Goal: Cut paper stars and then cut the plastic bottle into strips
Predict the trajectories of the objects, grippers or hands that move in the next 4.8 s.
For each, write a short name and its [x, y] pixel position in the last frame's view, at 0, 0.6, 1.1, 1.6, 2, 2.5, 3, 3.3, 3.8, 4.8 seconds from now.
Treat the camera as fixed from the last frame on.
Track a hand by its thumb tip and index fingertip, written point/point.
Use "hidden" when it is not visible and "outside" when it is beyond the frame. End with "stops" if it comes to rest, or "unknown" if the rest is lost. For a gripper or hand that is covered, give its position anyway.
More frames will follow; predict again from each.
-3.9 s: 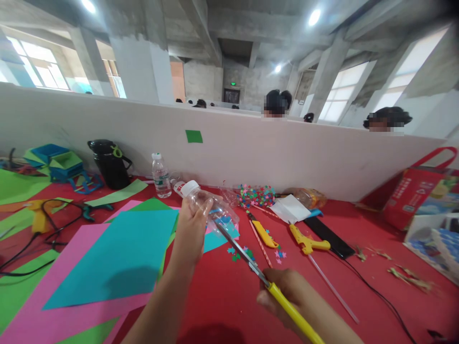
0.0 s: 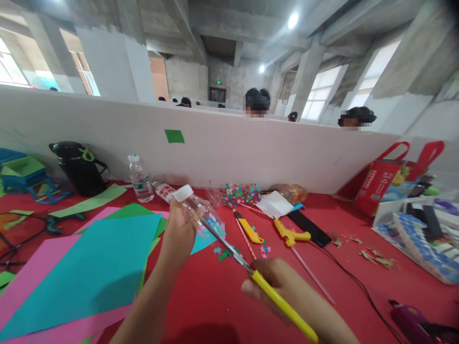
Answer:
clear plastic bottle top with white cap: hidden [231, 223] [229, 225] [190, 207] [194, 209] [196, 211] [195, 210] [195, 210] [188, 209] [191, 211]
scissors with yellow and red handles: [252, 272] [272, 242] [247, 263] [264, 269] [254, 274] [254, 273] [253, 277] [253, 277] [250, 280] [247, 286]
right hand: [236, 279]/[260, 290] [251, 247]/[258, 258] [237, 265]/[245, 270] [250, 297]/[266, 286] [239, 287]/[259, 292] [241, 286]/[259, 296] [239, 289]/[259, 297] [239, 289]/[260, 298] [232, 294]/[255, 301] [228, 300]/[249, 307]

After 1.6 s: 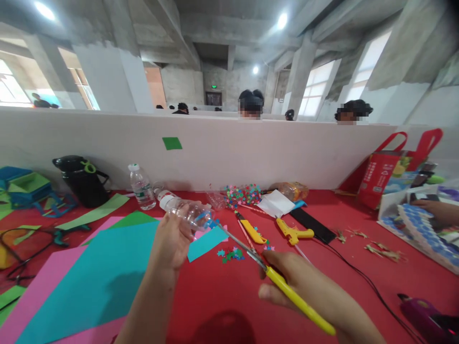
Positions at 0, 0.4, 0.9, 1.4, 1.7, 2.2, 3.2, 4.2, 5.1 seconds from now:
clear plastic bottle top with white cap: [190, 213] [194, 214] [196, 216] [194, 215] [195, 216] [188, 215] [190, 217] [205, 223] [209, 225]
scissors with yellow and red handles: [266, 269] [256, 275] [256, 275] [255, 278] [256, 279] [252, 282] [249, 288] [252, 285] [252, 281]
left hand: [193, 203]/[191, 204] [200, 205]/[198, 204] [201, 206]/[197, 205] [203, 205]/[196, 205] [201, 205]/[197, 204] [194, 204]/[189, 203] [193, 205]/[188, 205] [209, 212]/[202, 210] [212, 218]/[206, 211]
right hand: [253, 298]/[269, 287] [241, 289]/[263, 293] [243, 288]/[263, 298] [241, 292]/[263, 299] [242, 291]/[263, 299] [235, 297]/[259, 303] [231, 302]/[253, 309] [236, 296]/[255, 309] [232, 293]/[256, 302]

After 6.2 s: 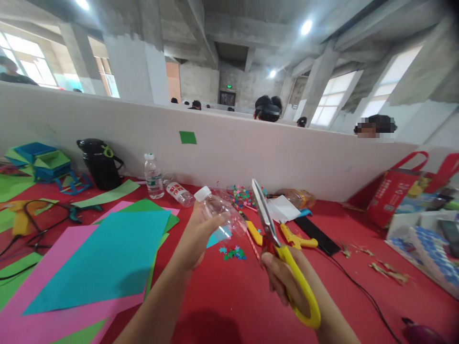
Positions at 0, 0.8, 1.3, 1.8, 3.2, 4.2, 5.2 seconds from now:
clear plastic bottle top with white cap: [219, 211] [241, 224] [239, 227] [245, 229] [201, 206] [203, 207] [205, 207]
scissors with yellow and red handles: [278, 248] [271, 251] [254, 259] [250, 271] [254, 284] stops
left hand: [228, 213]/[220, 201] [245, 228]/[242, 207] [246, 232]/[246, 217] [255, 237]/[256, 218] [206, 196]/[202, 196] [207, 198]/[203, 198] [207, 200]/[206, 194]
right hand: [260, 249]/[265, 267] [255, 256]/[260, 263] [251, 268]/[261, 271] [249, 280]/[258, 281] [241, 295]/[256, 305] [235, 295]/[256, 305] [239, 296]/[255, 306]

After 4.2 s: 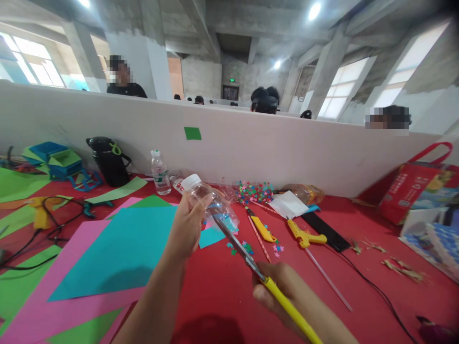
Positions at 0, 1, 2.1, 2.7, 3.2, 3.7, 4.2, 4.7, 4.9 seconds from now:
clear plastic bottle top with white cap: [211, 202] [213, 202] [229, 212] [227, 211] [225, 211] [222, 207] [219, 203] [249, 216] [248, 217]
scissors with yellow and red handles: [263, 278] [262, 279] [269, 275] [271, 275] [269, 273] [272, 270] [285, 249] [292, 238] [290, 242]
left hand: [215, 193]/[211, 193] [215, 195]/[213, 190] [238, 204]/[231, 201] [231, 202]/[230, 198] [229, 203]/[229, 199] [227, 210]/[223, 195] [228, 206]/[219, 191] [250, 215]/[252, 204] [255, 217]/[249, 204]
right hand: [246, 289]/[267, 299] [250, 290]/[265, 300] [258, 280]/[270, 295] [256, 281]/[273, 295] [251, 280]/[270, 293] [253, 275]/[278, 294] [272, 247]/[274, 269] [269, 241]/[277, 255] [268, 244]/[273, 254]

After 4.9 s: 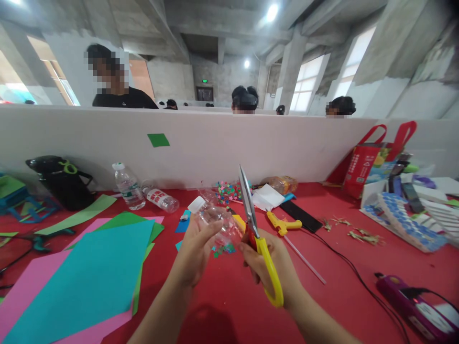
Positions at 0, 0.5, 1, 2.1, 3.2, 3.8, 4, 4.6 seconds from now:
clear plastic bottle top with white cap: [215, 222] [208, 223] [160, 213] [175, 216] [171, 216] [184, 219] [183, 219] [186, 221]
scissors with yellow and red handles: [257, 238] [241, 255] [240, 281] stops
left hand: [221, 221]/[216, 208] [215, 213]/[209, 209] [164, 200]/[164, 199] [180, 202]/[178, 203] [177, 205]/[176, 203] [187, 209]/[185, 206] [186, 209]/[184, 206] [195, 212]/[189, 209]
right hand: [238, 245]/[243, 253] [229, 259]/[241, 265] [229, 303]/[239, 295] [218, 291]/[241, 298] [217, 296]/[239, 303] [221, 292]/[235, 300] [219, 291]/[238, 302] [216, 293]/[239, 306]

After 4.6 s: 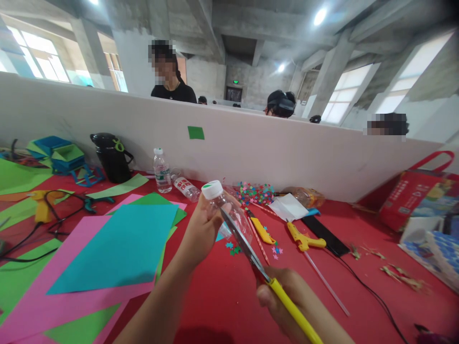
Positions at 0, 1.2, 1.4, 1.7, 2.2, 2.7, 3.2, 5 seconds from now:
clear plastic bottle top with white cap: [227, 210] [226, 209] [227, 208] [226, 208] [234, 209] [257, 220] [266, 212] [232, 202]
scissors with yellow and red handles: [269, 280] [269, 271] [269, 269] [269, 266] [290, 232] [298, 219] [319, 224] [289, 234]
left hand: [237, 203]/[229, 199] [230, 206]/[228, 199] [230, 208]/[231, 202] [228, 213]/[231, 202] [242, 212]/[234, 198] [255, 211]/[255, 198] [264, 207]/[262, 195] [239, 196]/[232, 192]
right hand: [252, 286]/[266, 305] [259, 275]/[271, 299] [262, 274]/[273, 300] [251, 271]/[271, 294] [270, 233]/[284, 254] [277, 224]/[286, 235] [293, 222]/[298, 250] [273, 244]/[275, 259]

